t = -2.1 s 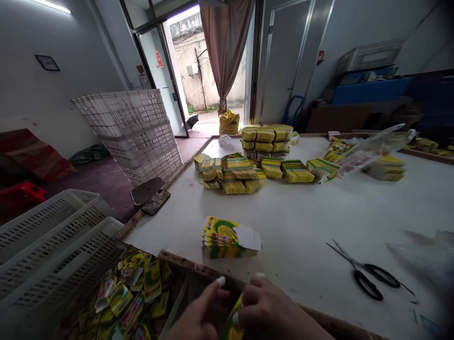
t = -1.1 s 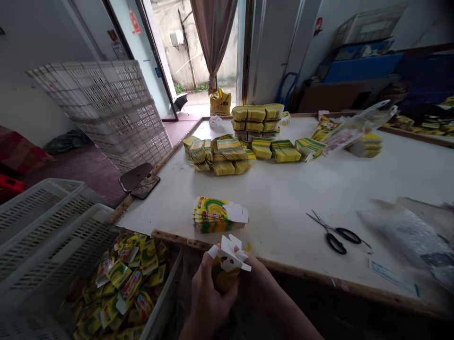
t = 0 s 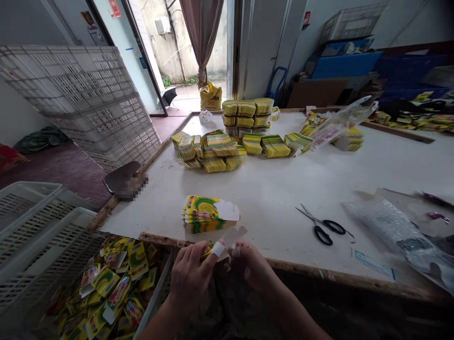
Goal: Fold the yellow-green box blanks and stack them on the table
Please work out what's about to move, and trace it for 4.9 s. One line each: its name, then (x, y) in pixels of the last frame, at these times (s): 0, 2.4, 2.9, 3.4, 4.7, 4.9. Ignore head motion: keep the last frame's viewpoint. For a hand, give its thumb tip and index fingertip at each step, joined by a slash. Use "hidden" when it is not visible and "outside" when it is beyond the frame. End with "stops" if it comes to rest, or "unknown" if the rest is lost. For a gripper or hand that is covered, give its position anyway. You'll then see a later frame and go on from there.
yellow-green carton: (219, 252) hidden hidden (125, 262) hidden hidden
yellow-green carton: (212, 209) (212, 209) (212, 209) (212, 209) (173, 258) (174, 267)

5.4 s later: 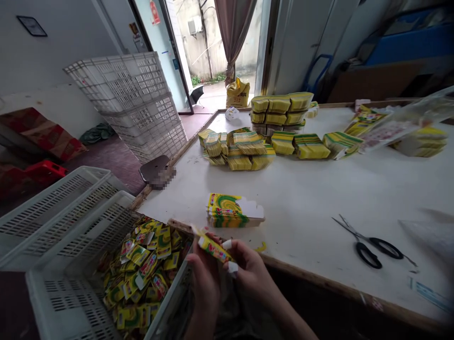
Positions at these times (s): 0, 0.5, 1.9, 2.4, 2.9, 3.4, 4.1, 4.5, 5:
yellow-green carton: (214, 249) (224, 248) (243, 263) (250, 260) (249, 261) (246, 261) (238, 258) (188, 248) hidden
yellow-green carton: (235, 206) (235, 206) (235, 206) (235, 206) (235, 206) (235, 206) (235, 206) (235, 206) (224, 209)
left hand: (196, 248)/(212, 239) (213, 243)/(215, 239) (248, 278)/(228, 243) (250, 276)/(244, 253) (248, 275)/(242, 254) (246, 271)/(236, 238) (235, 271)/(235, 244) (197, 256)/(182, 241) (201, 254)/(191, 232)
right hand: (223, 267)/(222, 252) (233, 261)/(238, 261) (257, 250)/(239, 256) (251, 255)/(244, 249) (254, 261)/(239, 246) (249, 265)/(241, 236) (252, 269)/(242, 249) (238, 236)/(237, 212) (241, 227)/(235, 207)

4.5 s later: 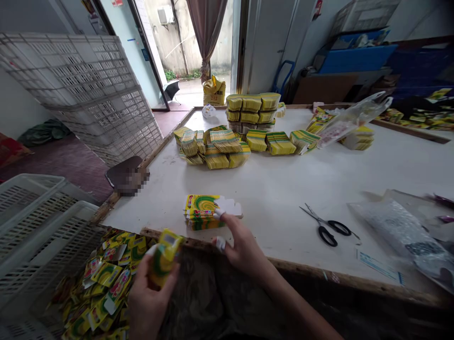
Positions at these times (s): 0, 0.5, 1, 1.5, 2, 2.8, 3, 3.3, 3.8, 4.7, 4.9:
yellow-green carton: (212, 206) (202, 211) (180, 260) (202, 247) (205, 247) (220, 262) (218, 260) (220, 258) (224, 258) (226, 260) (227, 260)
left hand: (175, 265)/(157, 251) (178, 263)/(166, 241) (149, 268)/(186, 242) (189, 253)/(193, 248) (193, 253)/(194, 249) (229, 278)/(213, 245) (228, 272)/(206, 244) (227, 271)/(206, 244) (227, 271)/(208, 240) (222, 277)/(221, 254) (227, 279)/(219, 243)
right hand: (217, 237)/(215, 212) (220, 226)/(213, 208) (194, 293)/(193, 259) (212, 254)/(216, 252) (212, 260)/(218, 258) (233, 268)/(219, 265) (236, 275)/(224, 265) (241, 264)/(228, 259) (232, 254)/(234, 252) (222, 259)/(215, 258) (222, 263)/(213, 244)

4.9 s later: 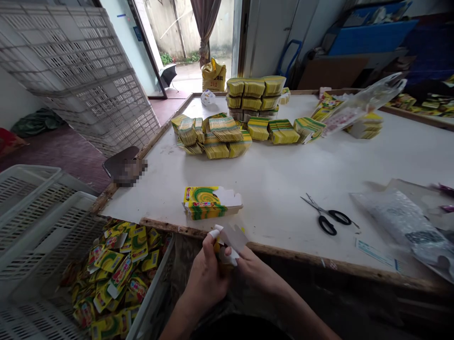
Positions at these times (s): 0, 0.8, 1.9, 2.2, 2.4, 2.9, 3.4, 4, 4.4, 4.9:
yellow-green carton: (226, 249) (215, 253) hidden hidden hidden hidden hidden hidden hidden hidden
yellow-green carton: (211, 197) (211, 197) (201, 196) (163, 253) (167, 253) (200, 234) (197, 257) (210, 246) (222, 253) (222, 240)
left hand: (226, 267)/(218, 232) (215, 266)/(213, 239) (183, 253)/(174, 237) (140, 260)/(171, 233) (138, 260)/(170, 238) (192, 240)/(193, 233) (168, 258)/(187, 239) (222, 253)/(201, 232) (225, 267)/(206, 235) (220, 250)/(213, 229)
right hand: (221, 252)/(212, 233) (231, 257)/(218, 251) (220, 208)/(212, 193) (197, 269)/(187, 238) (187, 289)/(184, 255) (210, 247)/(211, 241) (227, 254)/(215, 258) (227, 251)/(227, 243) (232, 231)/(229, 237) (240, 233)/(235, 239)

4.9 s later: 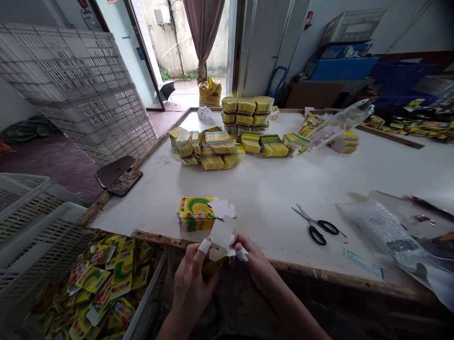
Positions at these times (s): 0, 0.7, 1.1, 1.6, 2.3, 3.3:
yellow-green carton: (216, 251) (219, 250) (218, 254) (223, 245) (226, 257) (219, 252)
left hand: (215, 263)/(208, 240) (212, 255)/(224, 246) (214, 257)/(227, 247) (211, 255)/(214, 236) (218, 273)/(217, 251) (212, 263)/(211, 238)
right hand: (234, 243)/(229, 249) (232, 249)/(232, 253) (229, 253)/(229, 252) (236, 245)/(233, 250) (226, 264)/(218, 252) (233, 256)/(225, 227)

